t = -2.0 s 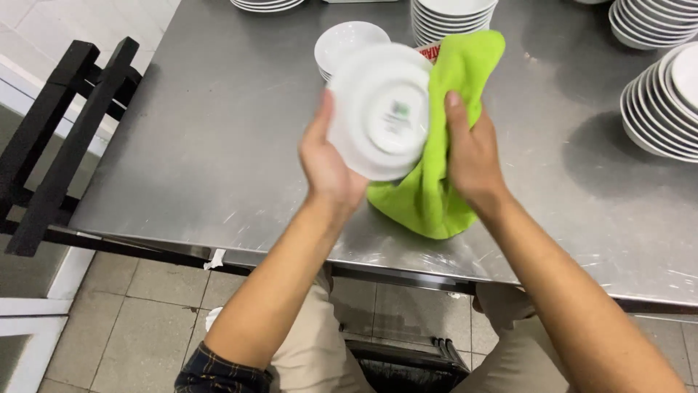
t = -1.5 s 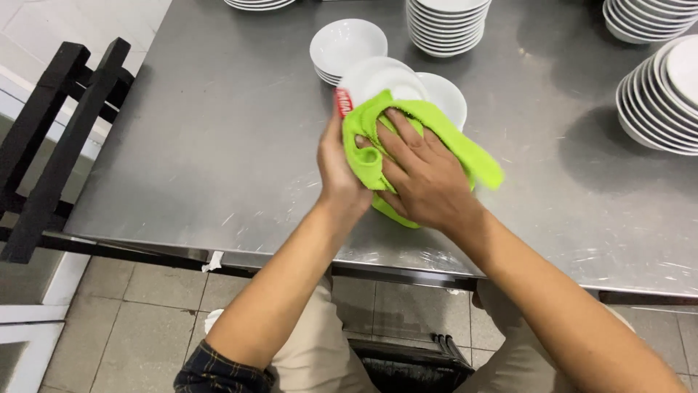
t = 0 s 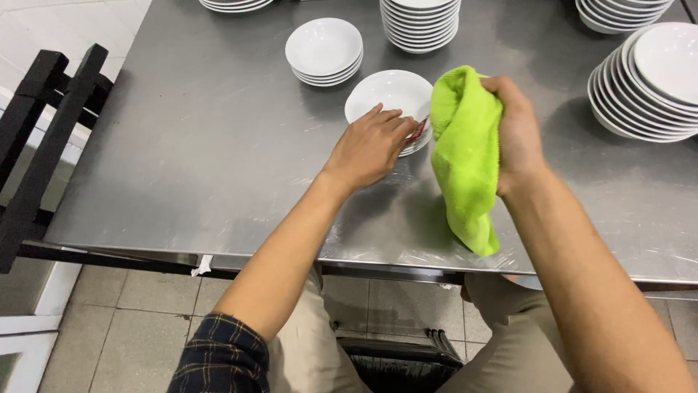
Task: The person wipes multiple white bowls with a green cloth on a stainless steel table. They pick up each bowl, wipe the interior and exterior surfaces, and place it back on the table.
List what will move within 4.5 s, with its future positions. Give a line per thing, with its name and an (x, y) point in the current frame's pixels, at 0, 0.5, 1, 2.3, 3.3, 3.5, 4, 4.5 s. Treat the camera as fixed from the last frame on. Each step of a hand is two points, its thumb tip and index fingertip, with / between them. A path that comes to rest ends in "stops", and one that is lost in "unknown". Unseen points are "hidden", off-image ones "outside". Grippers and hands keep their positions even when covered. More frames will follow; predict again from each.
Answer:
green cloth: (467, 153) (396, 153) (381, 152) (422, 100) (431, 181) (378, 174) (369, 104) (366, 140)
white bowl: (389, 106) (418, 96) stops
white bowl: (324, 46) (324, 46) (318, 57) (319, 100) (377, 125) (363, 114) (346, 121) (342, 115)
left hand: (403, 136)/(411, 132) (330, 89)/(329, 58) (311, 70)/(318, 65) (248, 87)/(299, 62) (344, 118)/(369, 74) (354, 111)/(376, 76) (312, 91)/(348, 65) (300, 104)/(332, 79)
right hand: (480, 80)/(454, 101) (398, 86)/(386, 92) (372, 95)/(368, 100) (419, 92)/(459, 44) (401, 103)/(401, 92) (362, 134)/(379, 96) (399, 142)/(369, 89) (366, 162)/(367, 118)

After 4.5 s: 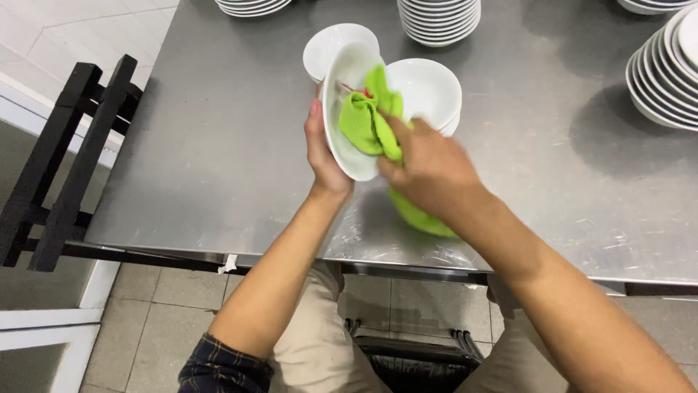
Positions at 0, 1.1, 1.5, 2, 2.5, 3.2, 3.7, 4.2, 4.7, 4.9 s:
green cloth: (382, 136) (375, 145) (379, 103) (427, 152) (384, 140) (365, 160) (393, 117) (417, 153) (433, 184) (446, 185)
white bowl: (356, 111) (355, 109) (371, 115) (365, 122) (372, 118) (365, 114) (376, 114) (370, 112) (410, 115) (418, 110)
left hand: (313, 102)/(345, 75) (306, 99)/(342, 74) (325, 88)/(365, 66) (342, 124)/(351, 71) (323, 114)/(360, 107) (327, 91)/(372, 73) (328, 94)/(374, 67) (376, 126)/(352, 71) (381, 110)/(354, 65) (367, 91)/(387, 76)
right hand: (381, 159)/(383, 113) (407, 174)/(393, 150) (410, 138)/(384, 92) (419, 131)/(394, 114) (404, 180)/(361, 168) (407, 188)/(397, 181) (417, 148)/(396, 90) (426, 95)/(405, 83) (457, 59)/(436, 72) (490, 53)/(469, 77)

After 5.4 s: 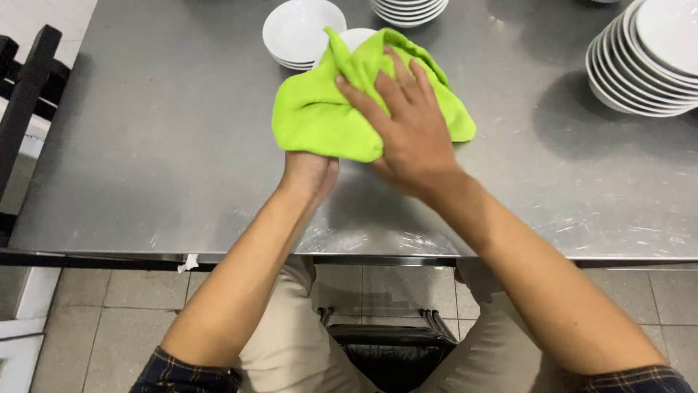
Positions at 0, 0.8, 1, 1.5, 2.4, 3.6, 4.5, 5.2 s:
green cloth: (354, 104) (345, 98) (388, 67) (343, 118) (488, 103) (347, 122) (359, 156) (354, 102)
white bowl: (354, 87) (355, 76) (365, 106) (355, 64) (392, 77) stops
white bowl: (302, 29) (302, 29) (302, 29) (302, 29) (302, 29) (299, 32) (335, 73) (253, 83)
left hand: (330, 74)/(337, 49) (351, 100)/(351, 84) (360, 90)/(367, 63) (318, 84)/(326, 65) (354, 131)/(395, 99) (301, 67)/(303, 61) (295, 108)/(320, 101) (235, 79)/(292, 46)
right hand: (359, 145)/(342, 80) (331, 140)/(331, 77) (386, 69)/(384, 40) (329, 154)/(317, 107) (522, 27)/(502, 28) (344, 86)/(332, 91) (381, 43)/(334, 48) (376, 79)/(366, 46)

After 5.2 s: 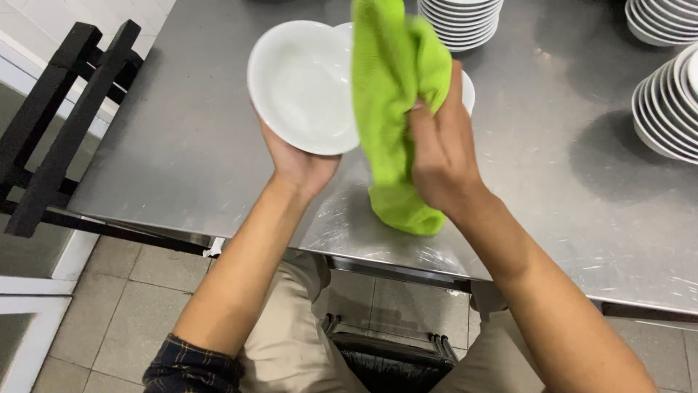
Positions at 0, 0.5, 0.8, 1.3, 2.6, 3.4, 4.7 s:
green cloth: (398, 115) (360, 139) (385, 142) (362, 162) (392, 199) (330, 168) (429, 130)
white bowl: (308, 87) (362, 91) (346, 107) (373, 123) (368, 115) (343, 95) (378, 88)
left hand: (293, 83)/(347, 58) (345, 98)/(396, 90) (333, 100)/(386, 87) (336, 97)/(389, 89) (327, 96)/(376, 88) (332, 86)/(365, 65) (340, 81)/(365, 61)
right hand: (422, 96)/(416, 65) (340, 181)/(356, 132) (391, 138)/(396, 95) (356, 169)/(345, 151) (351, 161)/(342, 174) (338, 194)/(319, 163) (433, 96)/(442, 56)

